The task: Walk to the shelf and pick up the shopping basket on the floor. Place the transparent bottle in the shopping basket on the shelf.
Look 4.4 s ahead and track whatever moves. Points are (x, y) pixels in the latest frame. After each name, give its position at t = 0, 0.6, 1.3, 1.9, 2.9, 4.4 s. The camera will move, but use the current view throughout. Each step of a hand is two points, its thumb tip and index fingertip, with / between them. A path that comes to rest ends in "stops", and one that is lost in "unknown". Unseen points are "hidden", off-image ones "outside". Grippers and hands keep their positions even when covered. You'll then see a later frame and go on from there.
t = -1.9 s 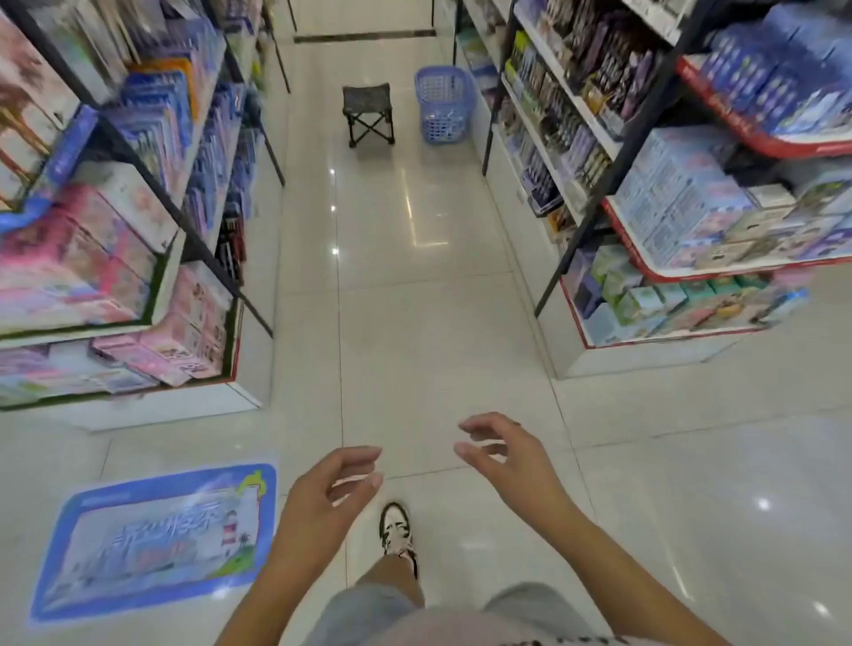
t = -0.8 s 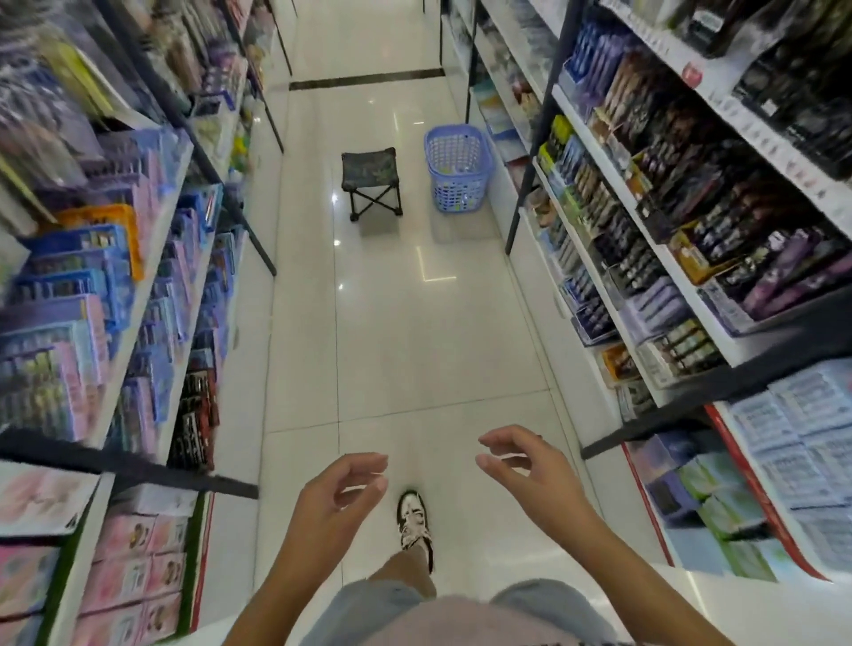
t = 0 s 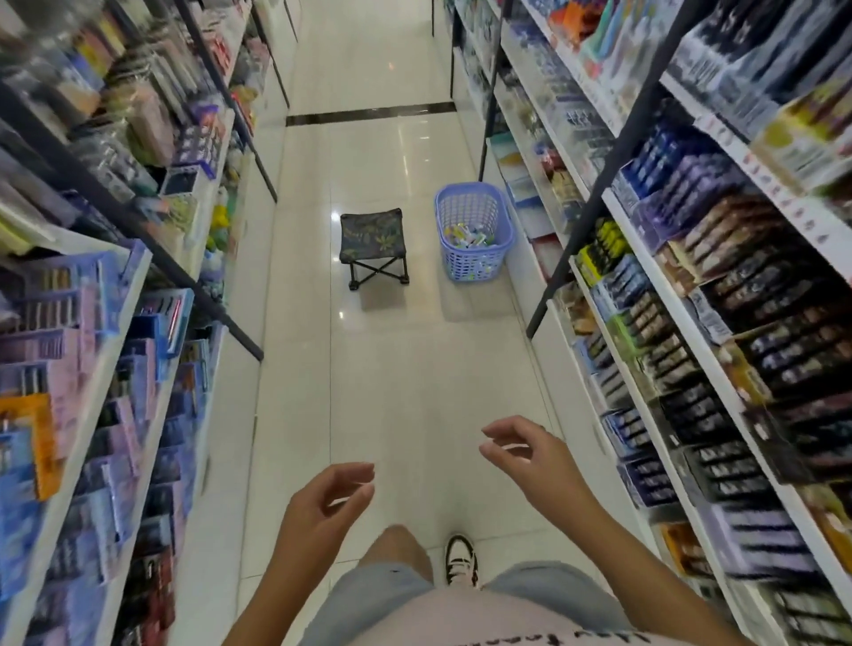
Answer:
left hand: (372, 488)/(375, 473) (355, 220)/(358, 210) (345, 136)/(348, 129) (385, 70)/(391, 68) (466, 145)/(468, 143) (481, 221)/(486, 224)
right hand: (482, 446)/(482, 435) (437, 266)/(439, 261) (411, 107)/(412, 109) (429, 110)/(431, 105) (480, 176)/(482, 183) (446, 222)/(444, 226)

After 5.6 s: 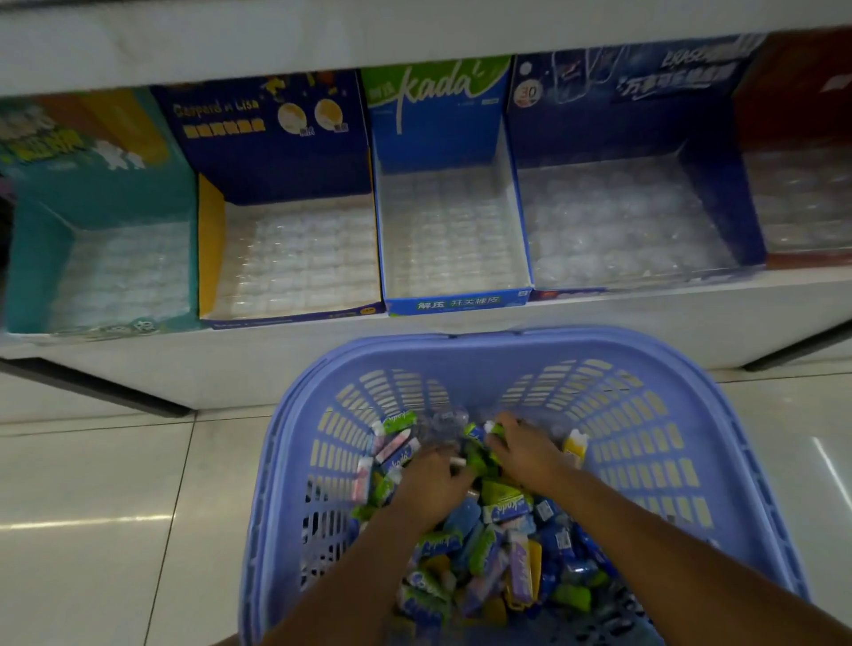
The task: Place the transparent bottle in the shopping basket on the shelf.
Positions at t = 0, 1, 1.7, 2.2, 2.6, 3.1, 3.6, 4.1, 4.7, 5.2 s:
left hand: (466, 463)/(448, 472) (484, 505)/(474, 511) (398, 434)/(405, 403) (427, 454)/(408, 426) (403, 471)/(400, 474) (403, 460)/(377, 429) (434, 459)/(421, 438) (463, 464)/(454, 467) (501, 461)/(480, 462) (521, 486)/(509, 478)
right hand: (485, 432)/(495, 425) (523, 525)/(514, 493) (475, 469)/(475, 462) (433, 410)/(435, 430) (407, 455)/(406, 439) (435, 471)/(430, 473) (454, 475)/(458, 470) (477, 475)/(483, 464) (522, 476)/(518, 445) (528, 475)/(532, 448)

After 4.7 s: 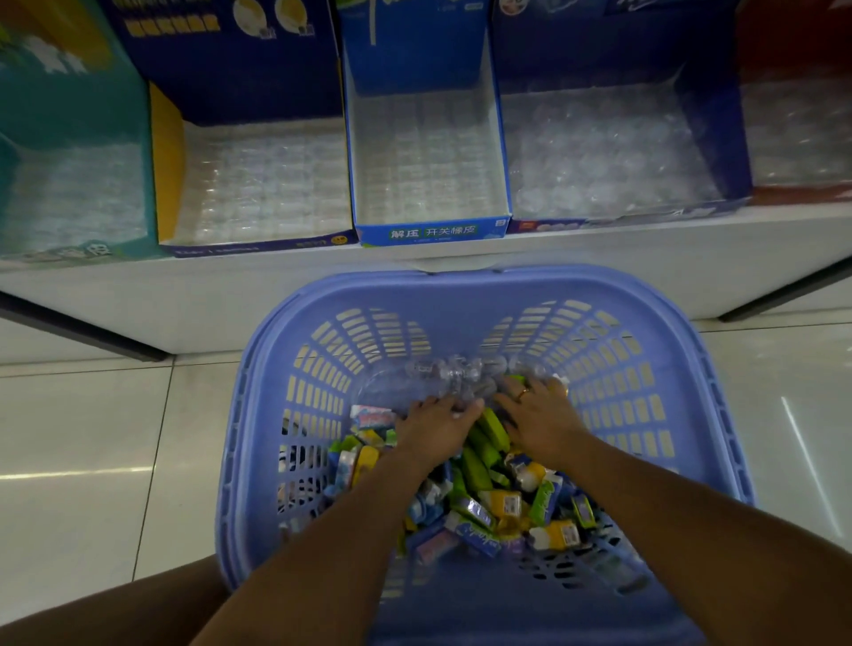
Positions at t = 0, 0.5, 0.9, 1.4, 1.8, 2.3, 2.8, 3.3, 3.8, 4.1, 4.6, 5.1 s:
small transparent bottle: hidden hidden hidden hidden hidden hidden hidden (583, 358) (847, 64) (781, 54) (760, 68) (753, 71)
small transparent bottle: hidden hidden hidden hidden hidden hidden hidden (490, 367) (674, 189) (716, 158) (735, 163) (745, 163)
left hand: (478, 404)/(459, 406) (497, 428)/(486, 422) (481, 405)/(470, 412) (512, 439)/(500, 451) (511, 506)/(495, 452) (438, 393)/(436, 406) (426, 385)/(426, 366) (480, 357)/(499, 371) (675, 192)/(657, 195) (709, 154)/(692, 156) (741, 160)/(712, 157) (758, 156)/(735, 144)
right hand: (498, 419)/(496, 391) (504, 418)/(509, 394) (512, 418)/(513, 410) (518, 451)/(532, 467) (501, 481)/(518, 434) (502, 404)/(502, 380) (475, 388)/(472, 379) (590, 361)/(585, 343) outside (797, 48)/(795, 12) (789, 70)/(780, 34) (778, 66)/(765, 28)

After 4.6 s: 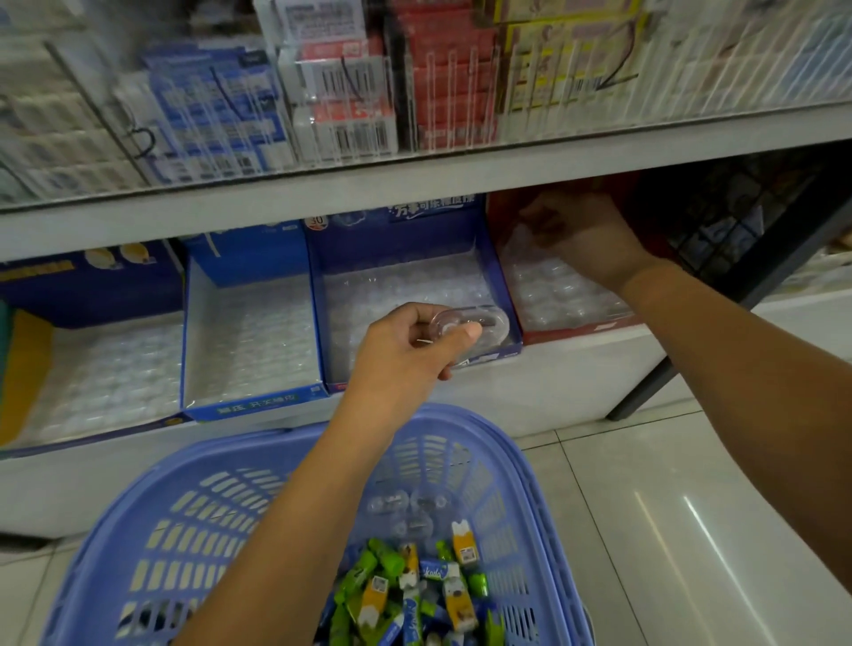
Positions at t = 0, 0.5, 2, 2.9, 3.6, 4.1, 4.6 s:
small transparent bottle: (470, 328) (477, 326) (542, 250) (521, 256) stops
small transparent bottle: hidden hidden hidden hidden (388, 457) (592, 233) (550, 232)
small transparent bottle: hidden hidden hidden hidden (360, 514) (463, 337) (482, 304)
left hand: (474, 325)/(461, 322) (488, 320)/(473, 311) (518, 375)/(523, 361) (318, 528)/(332, 495) (362, 521)/(361, 525) (447, 330)/(454, 344) (473, 264)/(470, 319)
right hand: (537, 241)/(524, 219) (528, 239)/(513, 215) (530, 258)/(554, 222) (416, 531)/(412, 506) (379, 459)/(363, 427) (596, 234)/(594, 204) (554, 225)/(550, 210)

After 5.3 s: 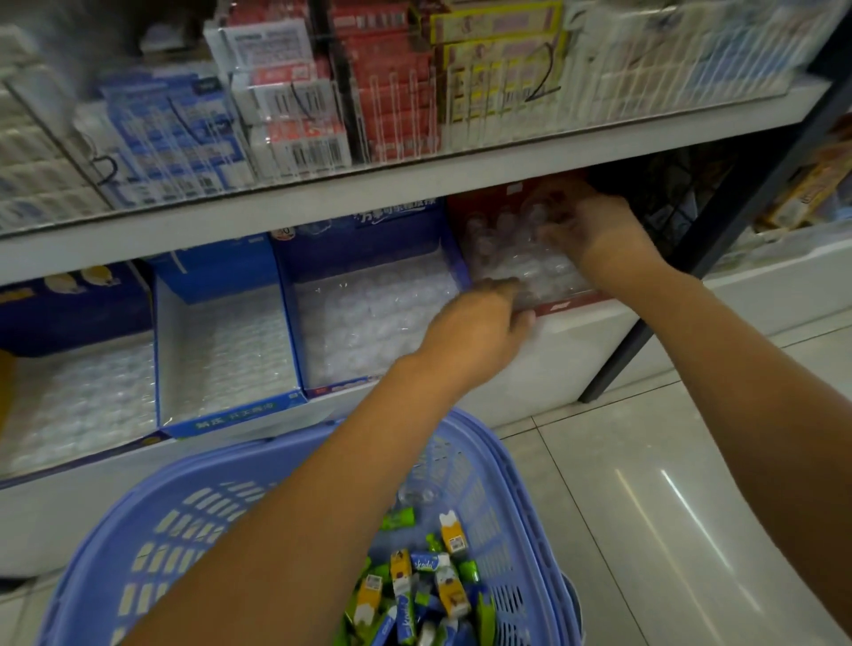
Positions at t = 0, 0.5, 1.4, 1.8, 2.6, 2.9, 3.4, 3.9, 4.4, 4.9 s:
small transparent bottle: (532, 224) (523, 248) stops
small transparent bottle: hidden hidden hidden hidden (479, 357) (573, 240) (542, 223) stops
small transparent bottle: hidden hidden hidden hidden (406, 466) (402, 370) (431, 328) (491, 266) (566, 232) (552, 245)
left hand: (529, 307)/(517, 286) (530, 356)/(519, 291) (365, 534)/(378, 494) (366, 507)/(360, 496) (413, 458)/(401, 453) (418, 375)/(413, 369) (442, 322)/(443, 316) (512, 276)/(495, 278) (569, 357)/(550, 291) (568, 359)/(554, 291)
right hand: (537, 230)/(534, 193) (529, 245)/(515, 225) (416, 514)/(414, 498) (429, 509)/(434, 497) (477, 355)/(487, 335) (576, 235)/(580, 214) (544, 228)/(530, 204) (486, 244)/(491, 232) (554, 232)/(572, 212) (538, 245)/(553, 223)

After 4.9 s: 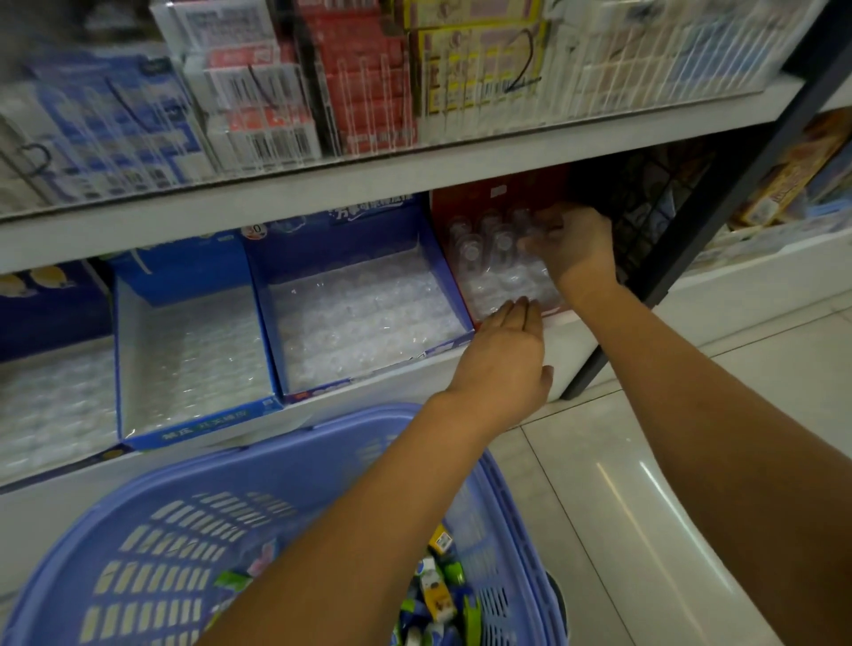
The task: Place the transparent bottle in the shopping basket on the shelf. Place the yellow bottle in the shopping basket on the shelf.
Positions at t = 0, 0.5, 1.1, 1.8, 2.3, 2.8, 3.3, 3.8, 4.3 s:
small yellow bottle with white cap: hidden hidden (424, 540) (273, 496) outside outside outside outside outside
small yellow bottle with white cap: hidden hidden hidden (268, 569) outside outside outside outside outside
left hand: (550, 359)/(536, 290) (408, 476)/(408, 478) (340, 617)/(349, 575) (286, 537)/(290, 554) outside outside outside (28, 474)/(26, 437) outside
right hand: (519, 243)/(534, 221) (413, 390)/(425, 385) (422, 595)/(434, 586) (258, 503)/(240, 479) outside outside outside outside outside

